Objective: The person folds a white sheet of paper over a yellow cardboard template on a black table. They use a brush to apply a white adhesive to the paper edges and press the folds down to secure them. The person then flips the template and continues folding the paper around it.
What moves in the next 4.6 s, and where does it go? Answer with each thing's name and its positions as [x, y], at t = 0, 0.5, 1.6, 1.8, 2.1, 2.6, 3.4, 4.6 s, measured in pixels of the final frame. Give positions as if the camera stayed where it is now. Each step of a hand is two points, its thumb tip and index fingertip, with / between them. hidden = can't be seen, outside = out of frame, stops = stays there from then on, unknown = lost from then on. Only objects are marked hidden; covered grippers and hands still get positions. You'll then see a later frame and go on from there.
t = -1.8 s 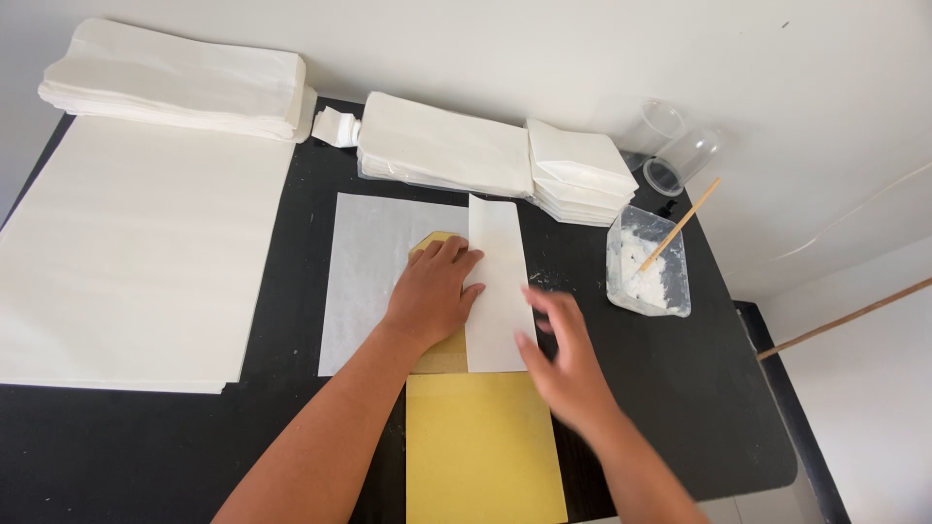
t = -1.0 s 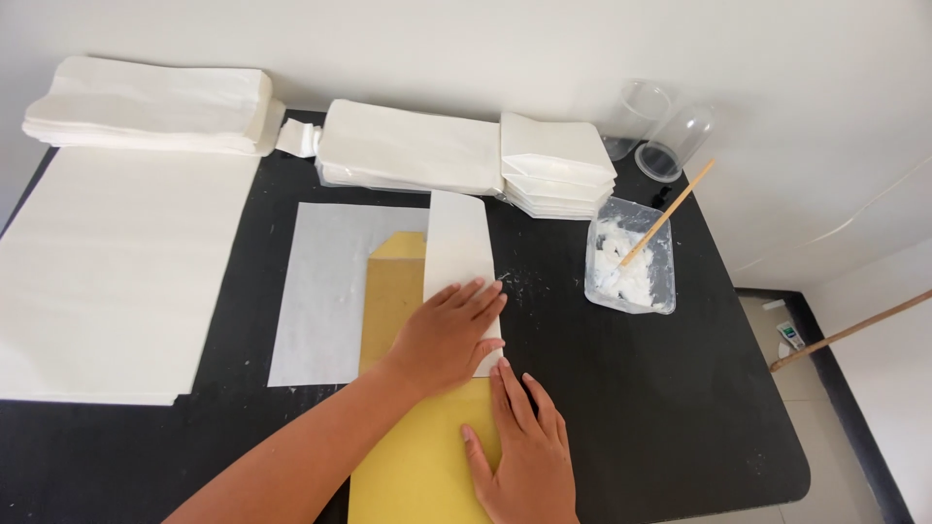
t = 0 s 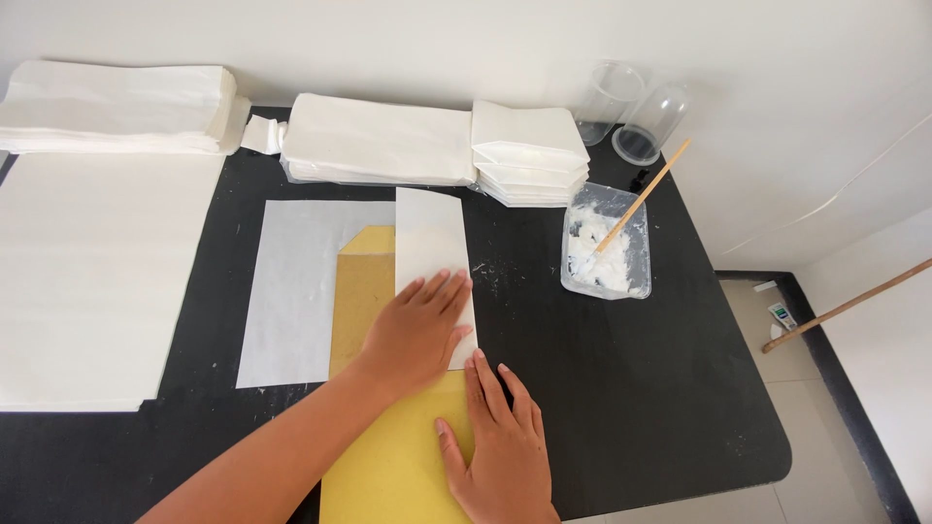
white paper sheet: [364, 291] [363, 292] [392, 305] [392, 301] [395, 304] [396, 305] [397, 305] [391, 311]
left hand: [468, 327]/[468, 282] [484, 272]/[473, 227] [485, 377]/[488, 334] [505, 314]/[500, 272] [513, 277]/[498, 235] [515, 271]/[494, 229] [512, 290]/[502, 252] [454, 413]/[461, 376]
right hand: [440, 422]/[467, 363] [439, 422]/[469, 361] [475, 445]/[498, 383] [473, 445]/[498, 382] [474, 444]/[499, 382] [476, 444]/[502, 381] [477, 445]/[501, 381] [444, 298]/[446, 252]

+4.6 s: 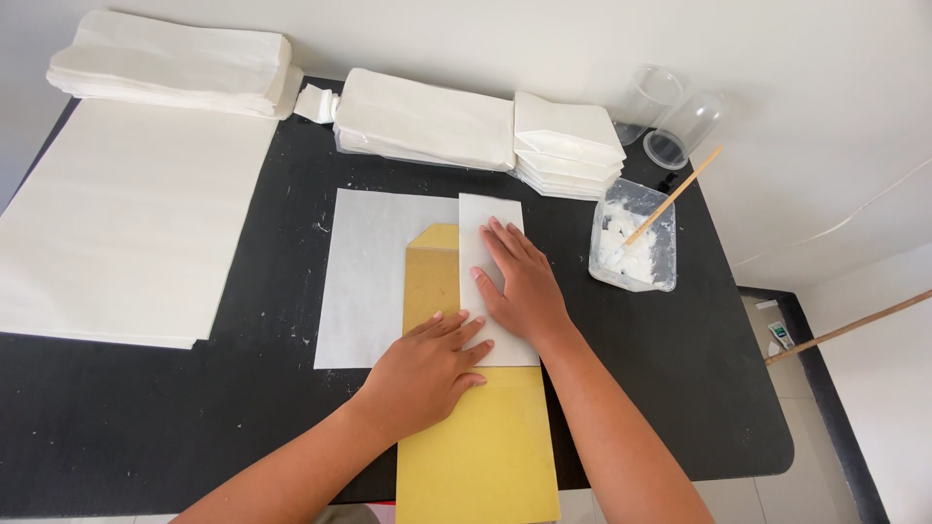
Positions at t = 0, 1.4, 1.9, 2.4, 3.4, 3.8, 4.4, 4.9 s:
white paper sheet: [428, 279] [430, 277] [434, 275] [469, 281] [475, 279] [476, 280] [469, 278] [465, 278]
left hand: [482, 379]/[489, 346] [375, 230]/[353, 212] [365, 273]/[361, 277] [447, 270]/[438, 296] [479, 317]/[479, 273] [478, 317]/[475, 270] [477, 320]/[469, 275] [471, 316]/[468, 258]
right hand: [479, 271]/[482, 229] [466, 273]/[479, 236] [469, 273]/[480, 234] [468, 274]/[480, 235] [486, 267]/[481, 233] [473, 269]/[481, 232] [460, 273]/[462, 239] [398, 257]/[413, 227]

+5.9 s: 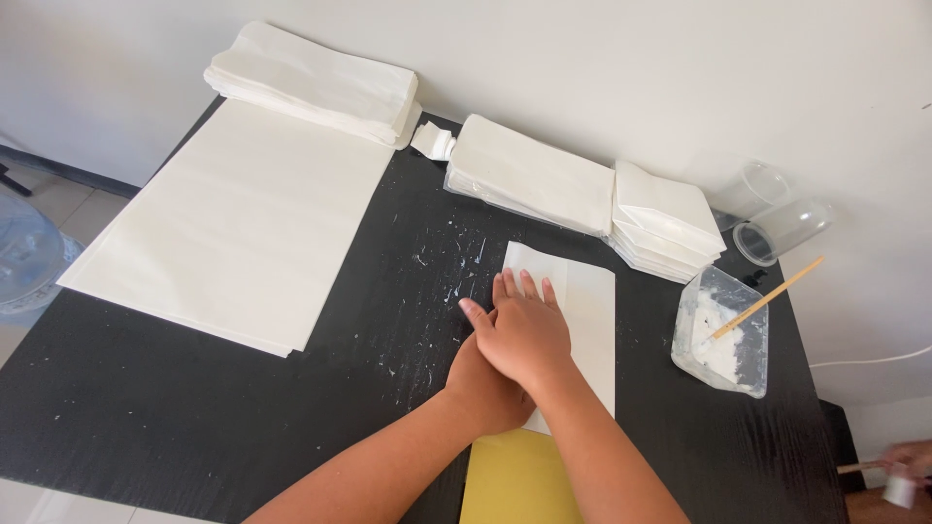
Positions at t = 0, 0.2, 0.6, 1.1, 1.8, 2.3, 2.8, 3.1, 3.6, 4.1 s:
white paper sheet: [553, 342] [558, 343] [555, 339] [558, 341] [597, 353] [592, 354] [599, 352] [598, 356] stops
yellow cardboard template: [517, 466] [517, 466] [517, 466] [531, 466] [574, 474] [561, 474] stops
left hand: [562, 381]/[540, 346] [559, 383]/[540, 348] [549, 383]/[555, 332] [560, 394]/[565, 333] [602, 400]/[606, 329] [610, 330]/[606, 283] [596, 406]/[613, 363] [614, 363]/[621, 312] [567, 343]/[551, 285] [566, 317]/[552, 270]
right hand: [466, 299]/[500, 283] [479, 268]/[506, 256] [558, 296]/[572, 263] [567, 475]/[606, 417] [604, 473]/[617, 417] [604, 470]/[597, 425] stops

